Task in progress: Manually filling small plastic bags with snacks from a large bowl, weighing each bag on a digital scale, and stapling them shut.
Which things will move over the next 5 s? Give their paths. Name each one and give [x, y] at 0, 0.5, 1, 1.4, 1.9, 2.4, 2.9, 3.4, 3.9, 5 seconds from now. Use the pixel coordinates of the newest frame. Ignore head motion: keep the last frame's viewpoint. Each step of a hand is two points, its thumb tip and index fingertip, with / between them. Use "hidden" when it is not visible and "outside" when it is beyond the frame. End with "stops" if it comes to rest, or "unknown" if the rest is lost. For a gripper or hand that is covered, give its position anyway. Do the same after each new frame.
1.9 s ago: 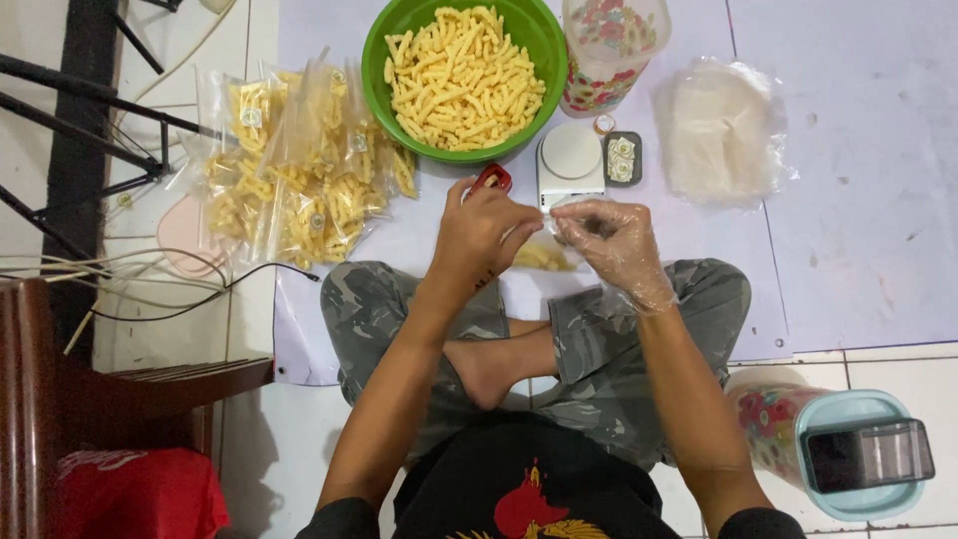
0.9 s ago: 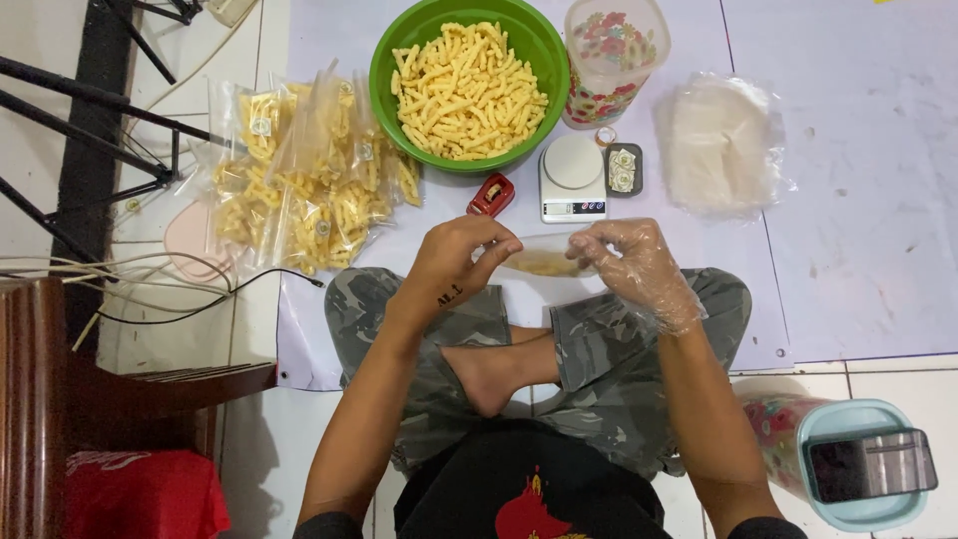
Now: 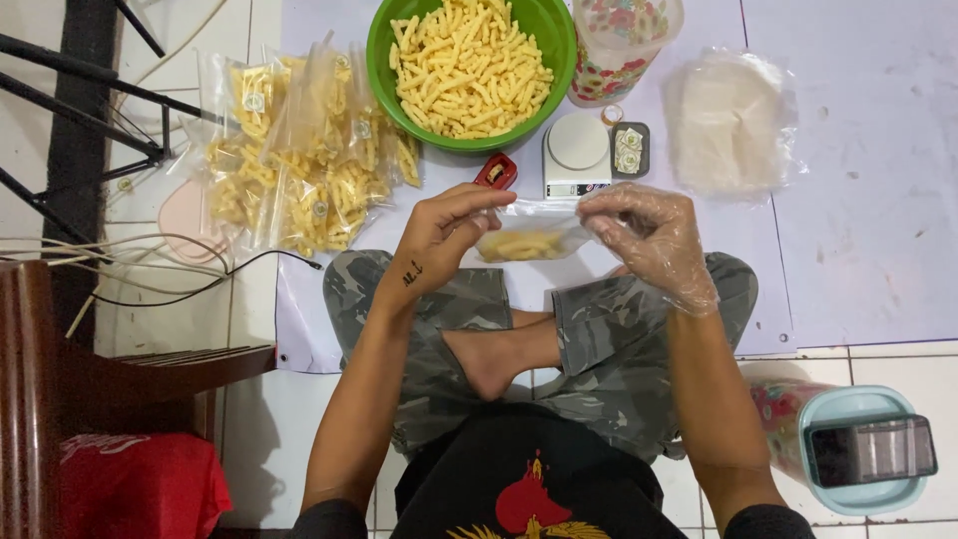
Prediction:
left hand: [483, 217]/[512, 199] [499, 203]/[503, 190] [484, 197]/[506, 191] [495, 198]/[499, 171] [480, 200]/[509, 189] [488, 194]/[499, 185] [496, 197]/[506, 175] [483, 192]/[509, 188] [493, 197]/[503, 185] [525, 224]/[531, 215]
right hand: [594, 222]/[585, 211] [586, 213]/[588, 200] [602, 202]/[593, 200] [590, 201]/[593, 190] [599, 210]/[598, 193] [589, 203]/[596, 192] [588, 206]/[599, 177] [601, 207]/[596, 201] [590, 207]/[594, 198] [575, 239]/[580, 220]

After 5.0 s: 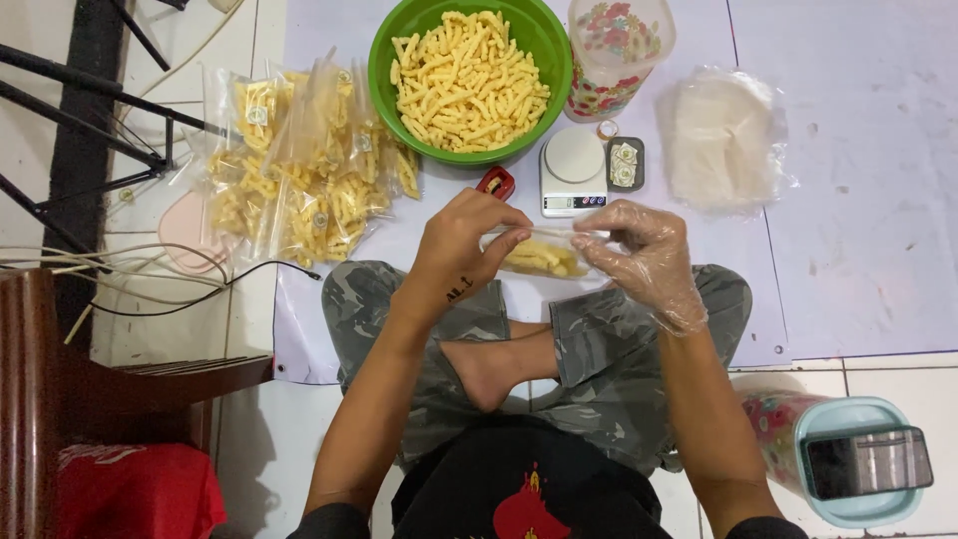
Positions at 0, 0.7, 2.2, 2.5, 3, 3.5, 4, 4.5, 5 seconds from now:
small clear bag of yellow snacks: [542, 253] [550, 272] [548, 257] [545, 264] [546, 255] [549, 248] [557, 241] [591, 244] [555, 253]
left hand: [526, 231]/[532, 222] [514, 235]/[520, 242] [540, 235]/[544, 239] [543, 241]/[548, 213] [504, 220]/[525, 214] [518, 229]/[528, 210] [533, 229]/[542, 224] [455, 195]/[461, 221] [411, 232]/[386, 205]
right hand: [574, 245]/[579, 227] [589, 244]/[582, 250] [570, 257]/[559, 224] [570, 250]/[565, 238] [609, 240]/[606, 227] [600, 244]/[601, 232] [573, 250]/[571, 213] [611, 226]/[605, 226] [569, 238]/[569, 237]

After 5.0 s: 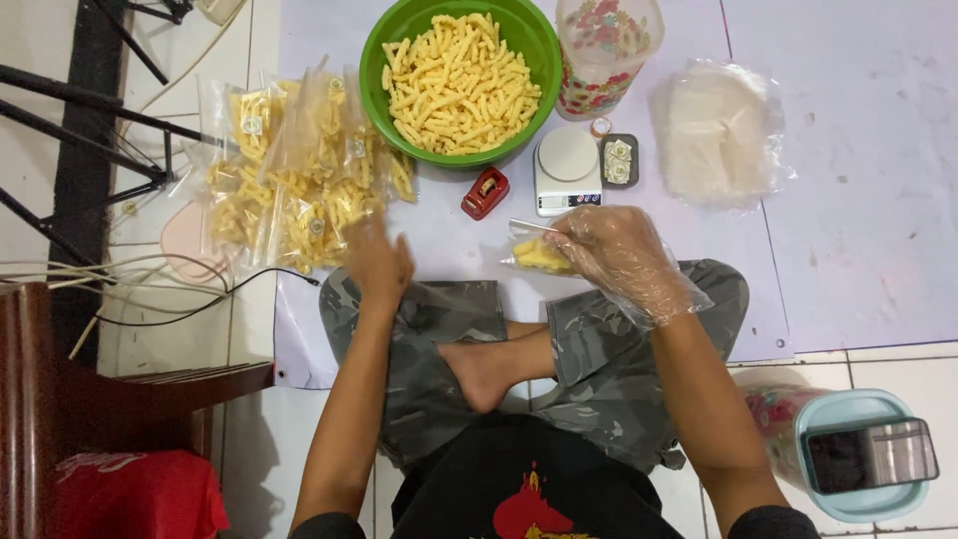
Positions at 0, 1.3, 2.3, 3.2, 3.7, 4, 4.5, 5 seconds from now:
small clear bag of yellow snacks: [542, 250] [556, 255] [527, 278] [547, 279] [533, 259] [529, 249] [578, 217] [597, 219]
left hand: [403, 235]/[377, 210] [491, 288]/[510, 292] [506, 255]/[512, 253] [518, 260]/[523, 257] [501, 234]/[508, 235] [493, 229]/[500, 230] [435, 233]/[433, 257] [458, 240]/[434, 212]
right hand: [555, 234]/[555, 234] [572, 239]/[569, 237] [546, 260]/[539, 262] [753, 238]/[703, 135] [583, 263]/[565, 243] [561, 245]/[555, 234] [615, 212]/[612, 212] [641, 212]/[635, 211]

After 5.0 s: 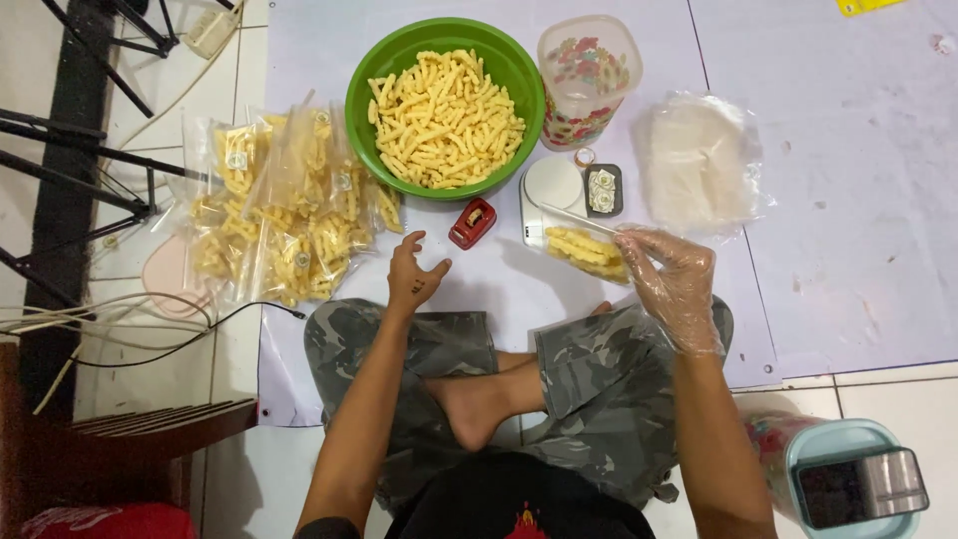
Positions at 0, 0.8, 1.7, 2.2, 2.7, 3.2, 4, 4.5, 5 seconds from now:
small clear bag of yellow snacks: [581, 247] [587, 250] [574, 260] [579, 264] [573, 270] stops
small red tape dispenser: [473, 223] [467, 220] [450, 218] stops
left hand: [446, 262]/[422, 234] [478, 252]/[454, 251] [461, 236]/[442, 239] [458, 231]/[431, 225] [452, 221]/[452, 234] [454, 224]/[454, 231] [456, 236]/[460, 235] [453, 235]/[456, 245] [451, 240]/[454, 249]
right hand: [624, 240]/[618, 239] [618, 242]/[620, 240] [606, 253]/[608, 251] [611, 256]/[612, 255] [605, 261]/[603, 260] [610, 267]/[607, 265] [617, 262]/[616, 261] [613, 262]/[614, 261] [609, 262]/[611, 262]

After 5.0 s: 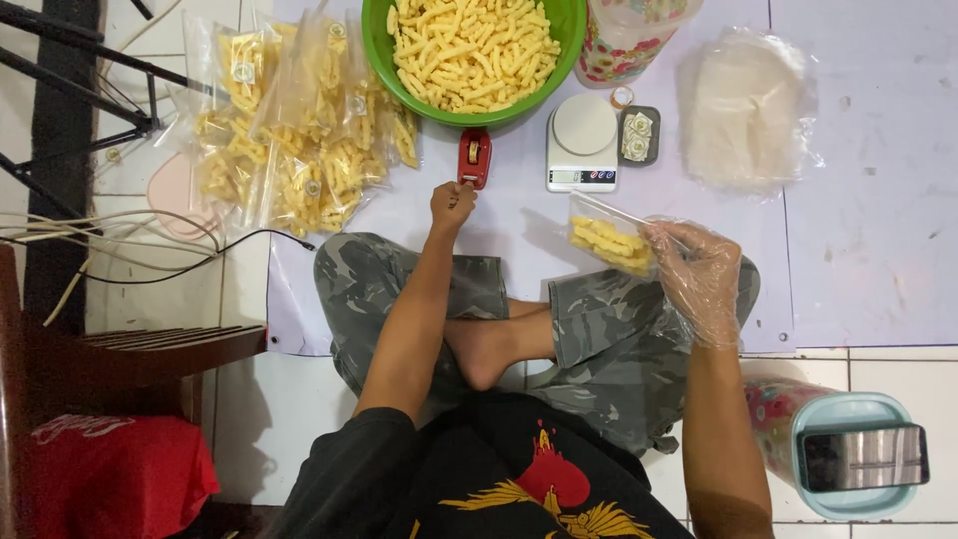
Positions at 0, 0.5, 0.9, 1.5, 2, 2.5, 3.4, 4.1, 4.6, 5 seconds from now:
small clear bag of yellow snacks: [611, 240] [607, 236] [595, 237] [591, 264] [579, 277] [557, 301] [208, 121] [258, 69] hidden hidden
left hand: [467, 187]/[469, 197] [473, 199]/[478, 203] [574, 225]/[582, 208] [579, 239]/[570, 209] [570, 263]/[558, 253] [551, 276]/[548, 274] [183, 129]/[181, 141] [279, 93]/[249, 79] [513, 198]/[494, 165] [640, 274]/[635, 266]
right hand: [647, 230]/[648, 230] [644, 229]/[642, 228] [614, 223]/[611, 221] [607, 255]/[600, 250] [607, 265]/[595, 261] [579, 295]/[570, 286] [530, 243]/[527, 232] [534, 234]/[529, 230] [690, 184]/[652, 126] [741, 180]/[668, 128]

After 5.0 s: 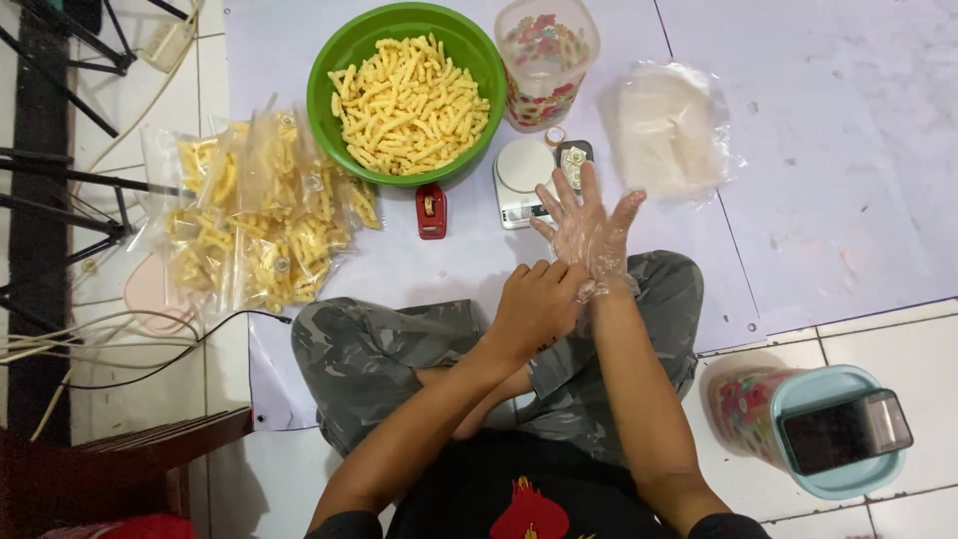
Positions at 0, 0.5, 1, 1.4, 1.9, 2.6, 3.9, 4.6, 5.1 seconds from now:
left hand: [581, 289]/[575, 282] [568, 298]/[566, 300] [560, 272]/[547, 269] [563, 307]/[564, 309] [554, 308]/[554, 317] [607, 291]/[599, 255] [580, 277]/[558, 267] [583, 334]/[586, 312] [658, 389]/[664, 405]
right hand: [647, 193]/[584, 160] [635, 182]/[574, 170] [678, 192]/[611, 123] [703, 205]/[622, 127] [685, 188]/[595, 163] [622, 186]/[572, 188] [558, 158]/[578, 140] [532, 194]/[554, 180] [519, 258]/[533, 234]

